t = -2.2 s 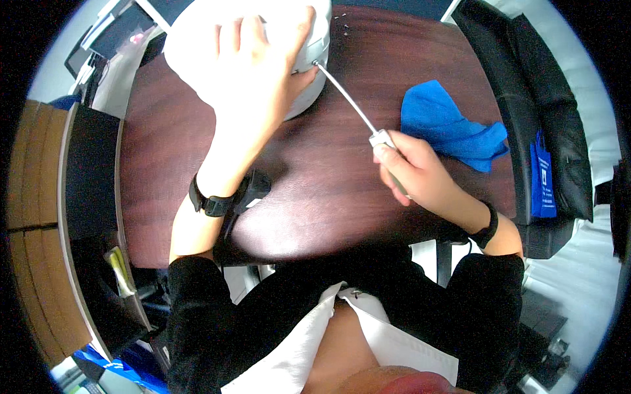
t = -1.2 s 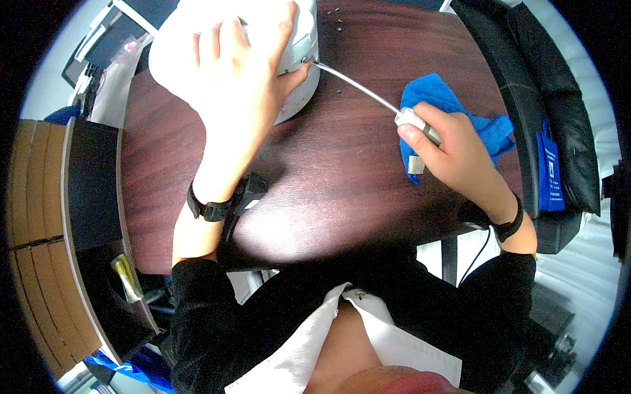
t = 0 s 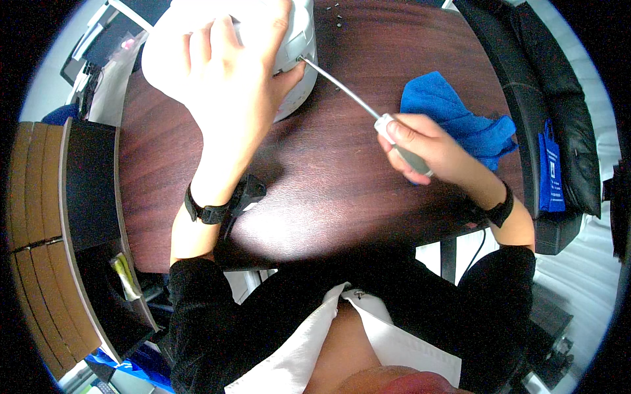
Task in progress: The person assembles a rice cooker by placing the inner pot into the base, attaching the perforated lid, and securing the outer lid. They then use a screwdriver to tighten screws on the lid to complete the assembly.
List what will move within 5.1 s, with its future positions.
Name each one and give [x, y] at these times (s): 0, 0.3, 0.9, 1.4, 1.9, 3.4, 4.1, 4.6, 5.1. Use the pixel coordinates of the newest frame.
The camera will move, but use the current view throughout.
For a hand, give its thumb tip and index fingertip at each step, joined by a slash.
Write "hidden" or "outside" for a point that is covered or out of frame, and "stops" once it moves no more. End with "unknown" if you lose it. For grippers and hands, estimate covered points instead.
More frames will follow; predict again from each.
screwdriver with gray and white handle: [381, 120] [357, 144] [383, 118] [402, 99] [402, 97] [389, 125] [390, 116] [393, 113] [374, 127]
left hand: [284, 71]/outside [279, 70]/outside [285, 71]/outside [280, 75]/outside [277, 73]/outside [271, 76]/[277, 8] [276, 77]/[278, 6] stops
right hand: [385, 121]/[387, 149] [369, 135]/[357, 178] [384, 128]/[394, 145] [402, 116]/[413, 109] [403, 117]/[413, 99] [387, 140]/[401, 147] [388, 134]/[406, 134] [390, 132]/[406, 135] [373, 136]/[380, 160]

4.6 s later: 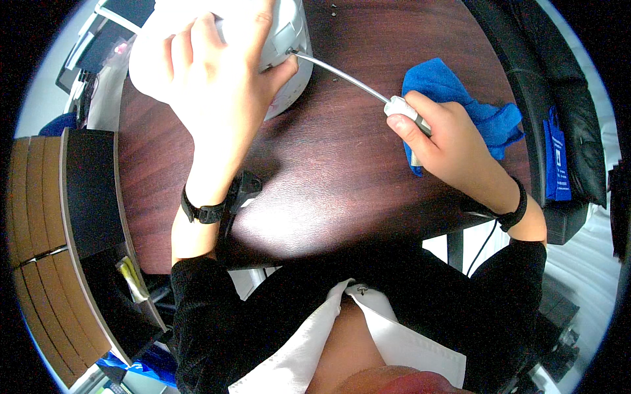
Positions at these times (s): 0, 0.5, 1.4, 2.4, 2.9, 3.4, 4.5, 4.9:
screwdriver with gray and white handle: [390, 102] [370, 118] [381, 115] [363, 134] [383, 86] [385, 79] [381, 84] [373, 75]
left hand: [264, 71]/outside [266, 67]/outside [257, 86]/[242, 15] [258, 85]/[244, 14] [260, 76]/[243, 12] [260, 84]/[243, 16] stops
right hand: [388, 123]/[406, 125] [369, 128]/[379, 152] [376, 137]/[397, 130] [357, 112]/[369, 161] [362, 96]/[419, 101] [363, 90]/[417, 93] [354, 89]/[411, 96] [352, 84]/[409, 84]

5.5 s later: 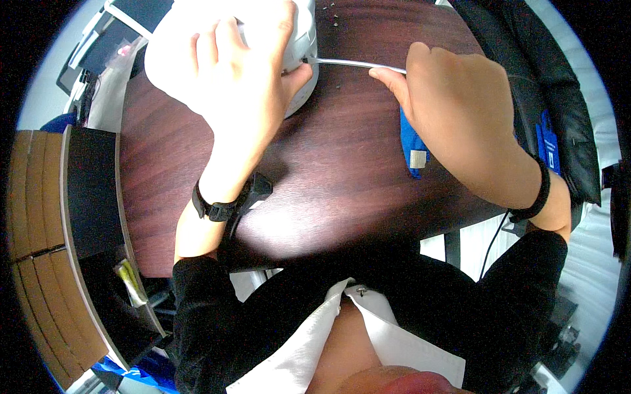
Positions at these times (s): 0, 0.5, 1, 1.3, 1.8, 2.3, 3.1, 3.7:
screwdriver with gray and white handle: [400, 71] [371, 109] [382, 101] [379, 102] [377, 111] [383, 95] [387, 90] [388, 71]
left hand: [280, 66]/[283, 0] [292, 66]/[299, 3] [293, 64]/[297, 1] [293, 67]/[300, 3] [292, 65]/[299, 4] [294, 68]/[303, 4] [295, 72]/[288, 2] [293, 70]/[292, 1]
right hand: [375, 74]/[423, 82] [346, 101]/[384, 145] [357, 91]/[391, 122] [353, 88]/[387, 127] [353, 87]/[387, 129] [356, 87]/[390, 105] [357, 85]/[393, 101] [361, 67]/[407, 76]

